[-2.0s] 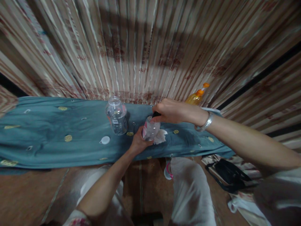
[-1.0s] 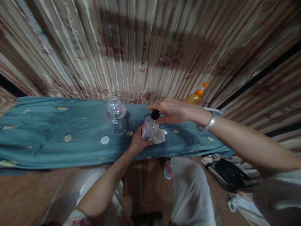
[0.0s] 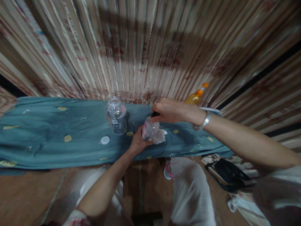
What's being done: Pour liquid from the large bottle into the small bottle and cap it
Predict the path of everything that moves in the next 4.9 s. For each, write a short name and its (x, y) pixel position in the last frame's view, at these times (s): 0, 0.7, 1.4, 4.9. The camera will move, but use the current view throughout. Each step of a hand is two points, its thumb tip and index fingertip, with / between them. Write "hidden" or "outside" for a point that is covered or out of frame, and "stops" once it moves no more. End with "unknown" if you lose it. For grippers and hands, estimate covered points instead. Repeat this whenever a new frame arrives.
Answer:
small clear bottle with pink label: (150, 129) (150, 129) (150, 128) (183, 122)
black bottle cap: (156, 115) (156, 115) (155, 114) (196, 108)
left hand: (153, 141)/(147, 129) (153, 141)/(146, 128) (153, 140)/(147, 128) (187, 129)/(186, 117)
right hand: (151, 122)/(155, 116) (151, 121)/(150, 114) (151, 119)/(147, 111) (193, 124)/(190, 115)

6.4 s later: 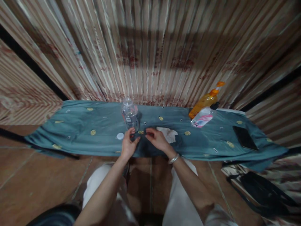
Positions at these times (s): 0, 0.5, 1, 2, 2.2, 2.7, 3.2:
large clear bottle with orange label: (131, 116) (131, 116) (131, 116) (134, 112) (136, 114) (139, 115) (136, 113)
white bottle cap: (120, 136) (123, 136) (144, 139) (134, 102) (136, 104) (140, 106) (137, 104)
left hand: (139, 137)/(134, 128) (124, 138)/(124, 133) (142, 146)/(145, 132) (140, 121)/(128, 109) (141, 122)/(130, 109) (142, 121)/(133, 110) (142, 122)/(129, 110)
right hand: (147, 136)/(145, 131) (140, 143)/(138, 139) (143, 143)/(141, 135) (136, 106)/(128, 104) (138, 108)/(133, 107) (140, 110)/(139, 105) (144, 110)/(145, 105)

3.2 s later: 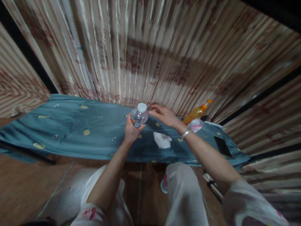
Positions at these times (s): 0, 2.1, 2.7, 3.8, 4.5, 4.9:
large clear bottle with orange label: (139, 117) (152, 128) (153, 127) (154, 129) (149, 126) (155, 131)
white bottle cap: (142, 108) (149, 105) (149, 105) (152, 108) (147, 106) (152, 109)
white tissue: (162, 140) (161, 127) (162, 127) (159, 121) (160, 130) (162, 125)
left hand: (144, 125)/(132, 113) (151, 120)/(148, 121) (151, 120)/(149, 121) (152, 123)/(148, 122) (151, 122)/(147, 121) (158, 128)/(152, 125)
right hand: (149, 115)/(150, 110) (159, 124)/(157, 123) (160, 122)/(157, 125) (158, 124)/(157, 119) (158, 126)/(155, 128) (160, 122)/(157, 121)

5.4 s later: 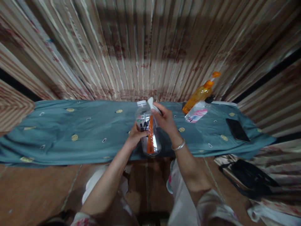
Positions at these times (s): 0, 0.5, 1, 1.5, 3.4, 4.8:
large clear bottle with orange label: (148, 129) (134, 122) (128, 119) (126, 119) (112, 115) (121, 119)
white bottle cap: (142, 104) (118, 99) (107, 102) (108, 97) (104, 99) (116, 100)
white tissue: (153, 105) (152, 124) (146, 135) (149, 130) (180, 127) (151, 133)
left hand: (151, 132)/(144, 122) (139, 121)/(132, 117) (125, 115)/(123, 114) (132, 120)/(120, 115) (123, 122)/(112, 116) (123, 130)/(109, 121)
right hand: (152, 110)/(150, 106) (147, 121)/(145, 120) (146, 121)/(142, 127) (145, 125)/(144, 127) (183, 134)/(178, 129) (155, 139)/(151, 134)

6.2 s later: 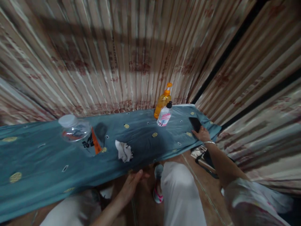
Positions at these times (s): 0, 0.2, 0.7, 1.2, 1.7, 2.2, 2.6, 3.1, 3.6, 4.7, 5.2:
black smartphone: (196, 124) (195, 124) (199, 139) (138, 171) (114, 157) (111, 156) (114, 156) (117, 154) stops
left hand: (143, 170)/(150, 177) (146, 172)/(152, 177) (153, 172)/(154, 170) unknown
right hand: (193, 130)/(201, 127) (193, 129)/(200, 127) (200, 140)/(200, 143) (137, 190)/(148, 160) (132, 147)/(134, 149) (115, 171)/(116, 165) (118, 173)/(119, 165) (120, 171)/(121, 164) (118, 171)/(120, 163) (126, 159)/(122, 161) (122, 167)/(120, 164)

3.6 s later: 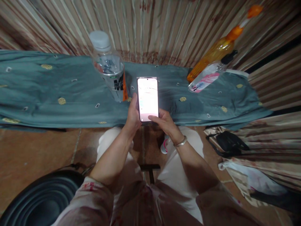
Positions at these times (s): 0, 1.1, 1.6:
right hand: (147, 117)/(147, 112) (153, 109)/(148, 110) (150, 115)/(146, 112)

